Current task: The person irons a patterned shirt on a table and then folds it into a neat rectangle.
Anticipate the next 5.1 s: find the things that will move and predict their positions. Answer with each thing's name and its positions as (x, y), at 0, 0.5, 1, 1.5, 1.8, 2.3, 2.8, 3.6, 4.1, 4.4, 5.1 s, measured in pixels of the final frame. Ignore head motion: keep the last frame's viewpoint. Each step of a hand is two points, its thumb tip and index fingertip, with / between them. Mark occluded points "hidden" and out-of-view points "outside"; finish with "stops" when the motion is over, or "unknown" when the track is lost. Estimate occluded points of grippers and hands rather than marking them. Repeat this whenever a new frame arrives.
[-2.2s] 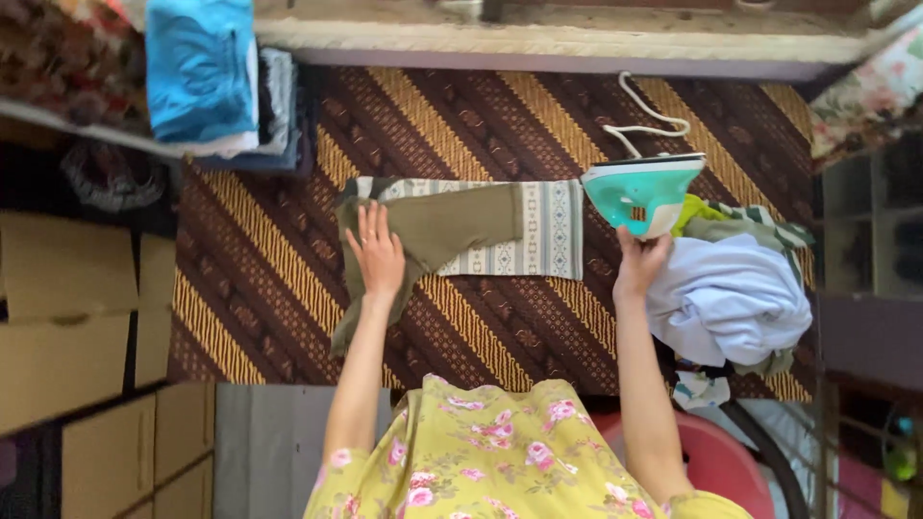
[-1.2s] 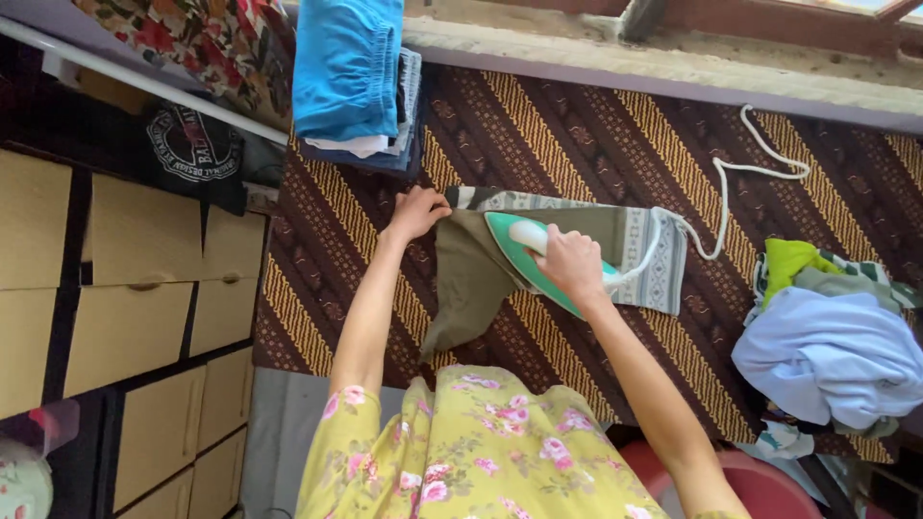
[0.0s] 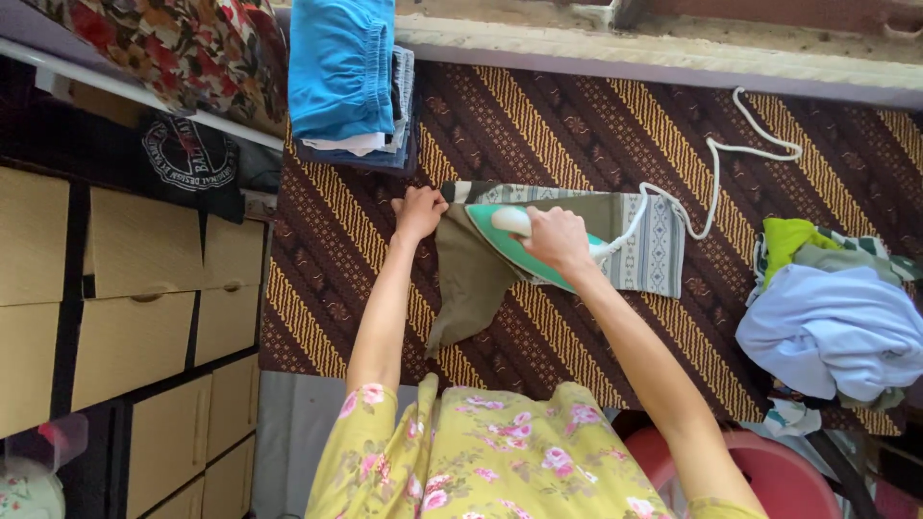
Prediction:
teal and white iron: (528, 242) (595, 240) (619, 238) (584, 229) (593, 228) (768, 212) (783, 249) (747, 255) (738, 248) stops
patterned shirt with olive sleeves: (534, 248) (528, 241) (535, 237) (537, 237) (539, 237) (539, 237) (539, 237) (539, 237) (539, 237) (531, 230) (542, 230)
left hand: (446, 204)/(440, 208) (485, 210)/(477, 197) (479, 195)/(467, 192) (467, 202)/(459, 199) (542, 222)/(528, 196) (564, 269)/(565, 225) (518, 269)/(554, 241) (527, 290)/(543, 261) (450, 301)/(456, 281) (432, 307)/(427, 294) (467, 250)/(475, 224)
right hand: (509, 237)/(529, 224) (579, 228)/(605, 219) (604, 225)/(624, 223) (556, 228)/(576, 214) (576, 220)/(594, 211) (753, 221)/(777, 224) (758, 258)/(765, 254) (714, 264)/(739, 269) (533, 297)/(540, 292) (436, 326)/(450, 313) (528, 256)/(527, 252)

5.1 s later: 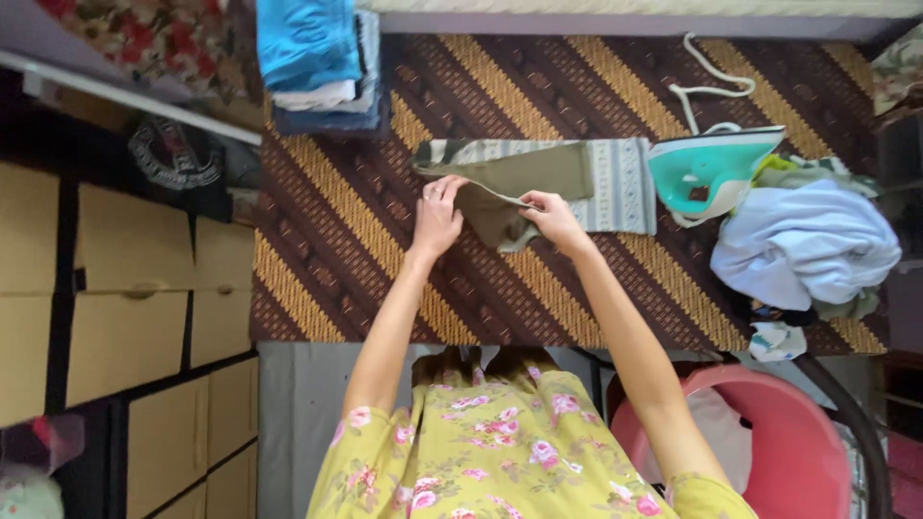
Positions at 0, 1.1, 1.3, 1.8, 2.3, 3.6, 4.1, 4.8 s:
patterned shirt with olive sleeves: (531, 190) (535, 201) (535, 201) (535, 201) (565, 197) (565, 202) (563, 204) (546, 212)
left hand: (460, 210)/(464, 182) (526, 186)/(517, 155) (503, 184)/(482, 155) (425, 173)/(390, 160) (510, 180)/(503, 169) (538, 181)/(534, 147) (514, 195)/(498, 188) (538, 197)/(538, 189)
right hand: (519, 211)/(518, 208) (548, 170)/(562, 142) (534, 186)/(549, 149) (499, 213)/(514, 176) (536, 183)/(536, 169) (544, 183)/(564, 151) (521, 247)/(556, 188) (535, 233)/(540, 216)

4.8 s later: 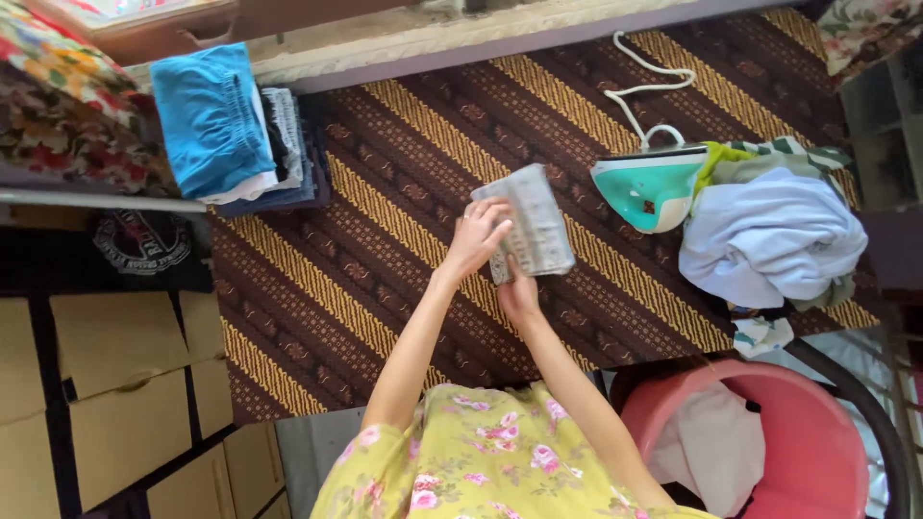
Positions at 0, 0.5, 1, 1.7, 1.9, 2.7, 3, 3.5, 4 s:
patterned shirt with olive sleeves: (524, 223) (527, 226) (521, 232) (499, 225) (498, 221) (499, 211) (434, 225) (319, 235) (310, 241)
left hand: (506, 220)/(507, 210) (508, 205)/(496, 186) (500, 211)/(485, 193) (483, 237)/(459, 207) (479, 236)/(441, 208) (461, 223)/(440, 225) (396, 235)/(392, 221) (249, 240)/(254, 233) (250, 253)/(227, 242)
right hand: (512, 253)/(515, 234) (515, 254)/(511, 238) (546, 254)/(540, 251) (533, 212)/(543, 210) (525, 214)/(540, 193) (502, 211)/(530, 188) (440, 209)/(439, 206) (317, 225)/(327, 209) (302, 233)/(293, 201)

